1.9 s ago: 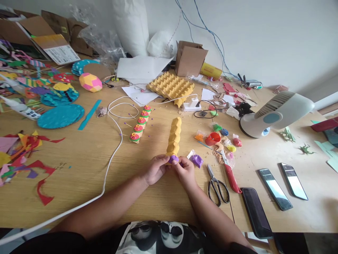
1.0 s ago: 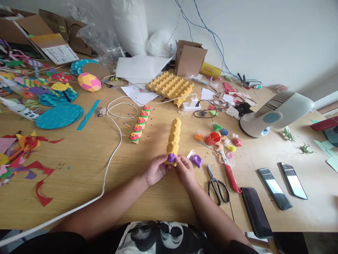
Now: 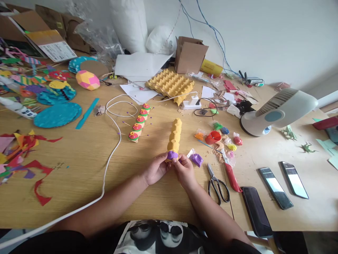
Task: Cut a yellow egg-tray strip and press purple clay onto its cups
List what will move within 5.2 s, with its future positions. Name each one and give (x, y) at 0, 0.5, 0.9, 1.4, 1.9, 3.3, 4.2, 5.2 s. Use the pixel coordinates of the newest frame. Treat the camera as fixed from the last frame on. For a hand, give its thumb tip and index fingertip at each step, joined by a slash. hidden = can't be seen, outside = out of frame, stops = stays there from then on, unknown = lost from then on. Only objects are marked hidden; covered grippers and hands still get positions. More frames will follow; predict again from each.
small bag of purple clay: (196, 159) (196, 159) (196, 159) (203, 161) (202, 160) stops
left hand: (169, 153)/(172, 153) (168, 153)/(173, 153) (170, 155)/(173, 154) (173, 157)/(175, 155) (176, 160)/(179, 159) (169, 154)/(172, 156) (165, 152)/(166, 154) (172, 161)/(174, 161)
right hand: (173, 159)/(175, 160) (174, 157)/(175, 160) (174, 157)/(173, 161) (188, 152)/(189, 151) (182, 155)/(182, 152) (174, 160)/(173, 154) (179, 157)/(177, 156) (181, 154)/(179, 155)

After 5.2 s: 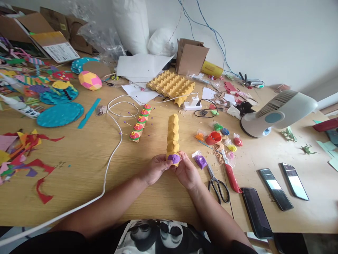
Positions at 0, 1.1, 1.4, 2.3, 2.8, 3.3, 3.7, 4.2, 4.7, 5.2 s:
left hand: (172, 161)/(175, 161) (170, 157)/(172, 161) (168, 154)/(173, 158) (170, 155)/(174, 157) stops
right hand: (182, 155)/(179, 156) (178, 159)/(181, 158) (180, 158)/(182, 156) (179, 156)/(180, 155) (173, 160)/(176, 153) (175, 160)/(176, 155) (176, 159)/(176, 155) (176, 160)/(176, 157) (177, 161)/(177, 156) (173, 161)/(176, 155)

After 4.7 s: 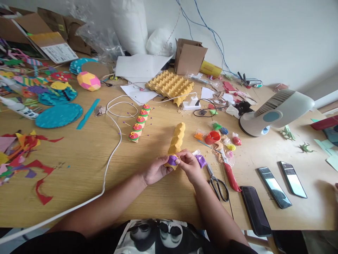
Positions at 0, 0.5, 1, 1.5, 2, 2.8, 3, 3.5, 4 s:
yellow egg-tray strip with purple clay: (176, 143) (175, 140) (176, 142) (177, 143) (179, 145) (183, 145) (184, 146) (181, 142) (180, 141)

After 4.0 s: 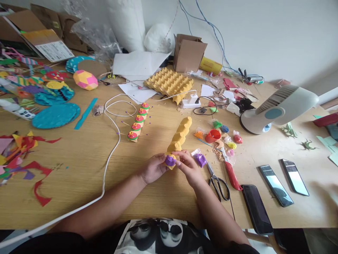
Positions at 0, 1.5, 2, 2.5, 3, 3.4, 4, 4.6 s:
left hand: (167, 155)/(172, 158) (171, 157)/(176, 159) (171, 158)/(176, 159) (171, 159)/(176, 160) (173, 159)/(176, 162) (172, 158)/(176, 162) (175, 164)/(181, 161) (167, 156)/(172, 155)
right hand: (174, 161)/(172, 153) (177, 158)/(176, 156) (177, 157)/(177, 157) (182, 156)/(178, 158) (175, 160)/(176, 158) (174, 161)/(175, 158) (177, 162)/(178, 164) (182, 153)/(181, 153)

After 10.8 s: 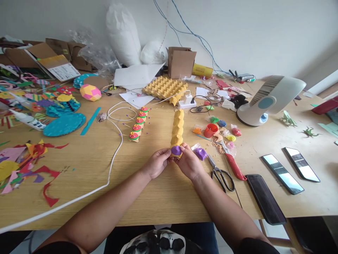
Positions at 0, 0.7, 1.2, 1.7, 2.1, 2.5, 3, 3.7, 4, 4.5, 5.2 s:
right hand: (182, 146)/(184, 147) (182, 145)/(183, 147) (182, 145)/(183, 147) (181, 147)/(183, 148) (182, 145)/(183, 147) (180, 147)/(181, 148) (180, 147)/(182, 148) (177, 149)/(180, 148) (178, 149)/(180, 149) (177, 151)/(182, 149) (174, 152)/(181, 149)

